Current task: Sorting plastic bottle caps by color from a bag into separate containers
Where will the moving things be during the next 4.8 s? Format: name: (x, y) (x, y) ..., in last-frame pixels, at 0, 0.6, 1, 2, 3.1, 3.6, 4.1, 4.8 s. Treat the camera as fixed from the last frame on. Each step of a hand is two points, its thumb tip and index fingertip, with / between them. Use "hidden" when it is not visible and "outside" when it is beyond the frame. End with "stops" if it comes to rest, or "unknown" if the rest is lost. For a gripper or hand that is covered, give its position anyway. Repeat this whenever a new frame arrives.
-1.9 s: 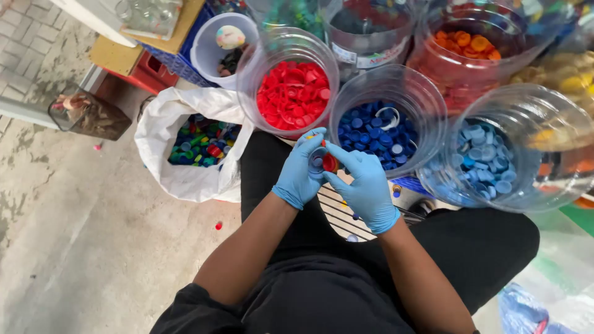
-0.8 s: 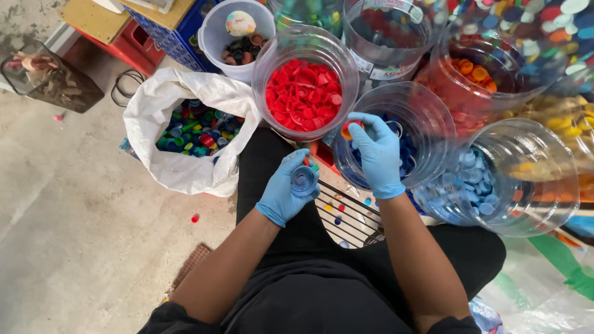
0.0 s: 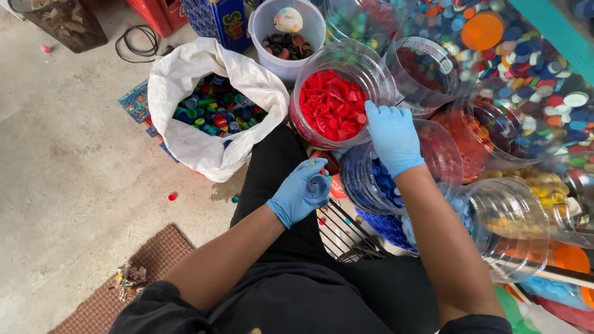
large light blue cap: (316, 189) (312, 195) (330, 191) (513, 231) (468, 224) stops
red bottle cap: hidden hidden hidden (356, 201) hidden hidden hidden (431, 199)
yellow bottle cap: hidden hidden hidden hidden (369, 205) (360, 215) (363, 210) (353, 202)
bunch of green bottle caps: (334, 182) (334, 187) (352, 183) (374, 200) (372, 221) (370, 224) (367, 227) (358, 220)
left hand: (324, 162)/(324, 161) (332, 172)/(330, 170) (347, 166)/(347, 163) (373, 182)/(373, 184) (385, 216)/(381, 205) (377, 229)/(377, 218) (380, 221)/(380, 212) (368, 210)/(373, 201)
right hand: (372, 131)/(369, 104) (502, 152)/(521, 150) (362, 209)/(372, 186) (494, 243)/(574, 257) (414, 210)/(431, 189) (378, 207)/(378, 200) (468, 238)/(457, 223) (423, 203)/(434, 180)

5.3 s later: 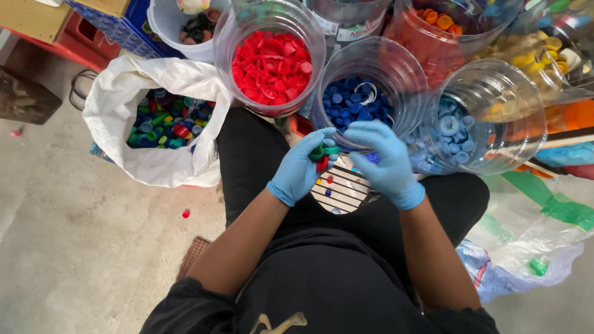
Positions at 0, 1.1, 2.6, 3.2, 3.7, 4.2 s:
yellow bottle cap: hidden hidden hidden (294, 153) (253, 147) (211, 141)
bunch of green bottle caps: (323, 152) (318, 149) (315, 160) (313, 146) (304, 100) hidden
left hand: (323, 135)/(332, 130) (319, 129)/(329, 129) (315, 140)/(323, 152) (295, 135)/(312, 147) (219, 132)/(231, 127) (219, 141)/(217, 135)
right hand: (344, 153)/(345, 130) (329, 146)/(322, 125) (312, 173)/(309, 148) (304, 154)/(303, 133) (297, 91)/(296, 101) (269, 1)/(248, 12)

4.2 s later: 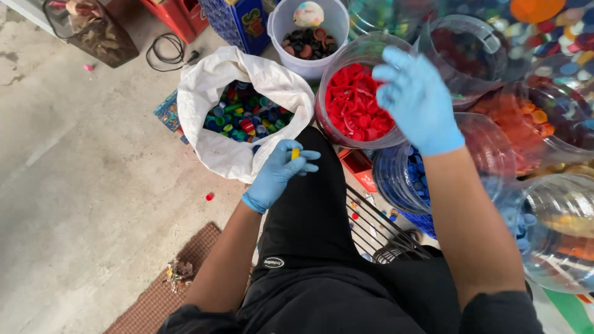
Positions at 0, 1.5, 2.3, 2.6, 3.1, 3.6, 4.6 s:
left hand: (303, 158)/(301, 149) (521, 156)/(526, 154) (263, 138)/(262, 133) (260, 133)/(261, 134) (258, 130)/(260, 130) (239, 102)/(236, 106) (239, 103)/(240, 98)
right hand: (417, 57)/(386, 56) (390, 221)/(378, 212) (366, 209)/(363, 215) (363, 205)/(361, 214) (359, 207)/(359, 209) stops

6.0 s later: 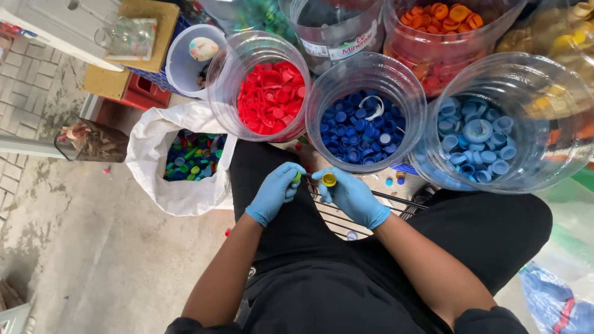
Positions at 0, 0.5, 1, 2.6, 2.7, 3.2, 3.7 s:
yellow bottle cap: (329, 179) (357, 186) hidden hidden hidden hidden hidden
lime green bottle cap: (297, 176) (281, 175) (282, 178) outside (566, 318) hidden hidden
orange bottle cap: hidden hidden (269, 184) (316, 211) (310, 213) (265, 165) (303, 189)
left hand: (296, 170)/(306, 171) (288, 179)/(295, 166) (294, 186)/(293, 172) (316, 214)/(323, 204) (311, 209)/(317, 204) (269, 168)/(266, 153) (295, 197)/(291, 161)
right hand: (331, 172)/(313, 174) (363, 198)/(359, 172) outside outside/(574, 299) outside (267, 136)/(260, 126) (301, 188)/(296, 181)

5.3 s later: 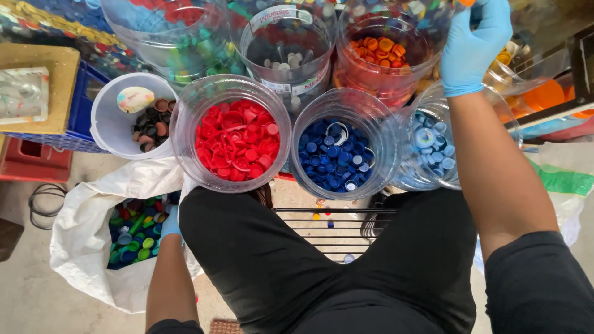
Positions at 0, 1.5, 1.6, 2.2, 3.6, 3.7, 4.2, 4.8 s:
tall red bottle cap: hidden (129, 226) (139, 222) (308, 211) (354, 129) (360, 121) (348, 119) (290, 109)
flat red bottle cap: hidden hidden hidden hidden (312, 146) (307, 148) (304, 152) (290, 155)
left hand: (171, 207)/(175, 220) (121, 213)/(122, 211) (130, 211)/(133, 207) (311, 195)/(316, 180) (317, 125)/(320, 137) (312, 128)/(315, 139) (306, 131)/(312, 143) (293, 129)/(299, 145)

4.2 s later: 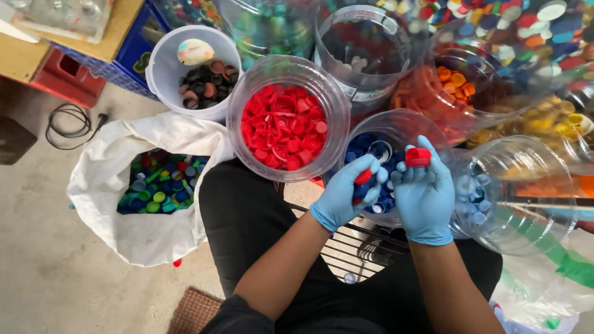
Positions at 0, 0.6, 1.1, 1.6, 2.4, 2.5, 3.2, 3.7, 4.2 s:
tall red bottle cap: (418, 157) (369, 130) hidden hidden hidden hidden hidden hidden hidden
flat red bottle cap: (363, 176) (350, 176) (349, 173) (354, 150) hidden hidden hidden hidden hidden
dark blue cap with white liner: hidden hidden hidden hidden (354, 183) (370, 173) (383, 170) (378, 178) (377, 184)
green and white bottle cap: hidden hidden hidden (347, 170) (344, 171) (351, 173) (356, 178) (356, 188) (359, 194)
left hand: (373, 156)/(374, 170) (364, 152)/(363, 169) (355, 155)/(358, 166) (352, 150)/(361, 169) (352, 150)/(360, 163) (362, 158)/(362, 169) (387, 184)/(379, 159) (383, 188)/(380, 165) (375, 182)/(378, 172)
right hand: (433, 157)/(422, 140) (381, 123)/(378, 97) (345, 169)/(338, 147) (351, 150)/(347, 141) (346, 192)/(347, 167) (376, 176)/(371, 154) (400, 164)/(398, 158) (379, 184)/(392, 162) (369, 185)/(383, 167)

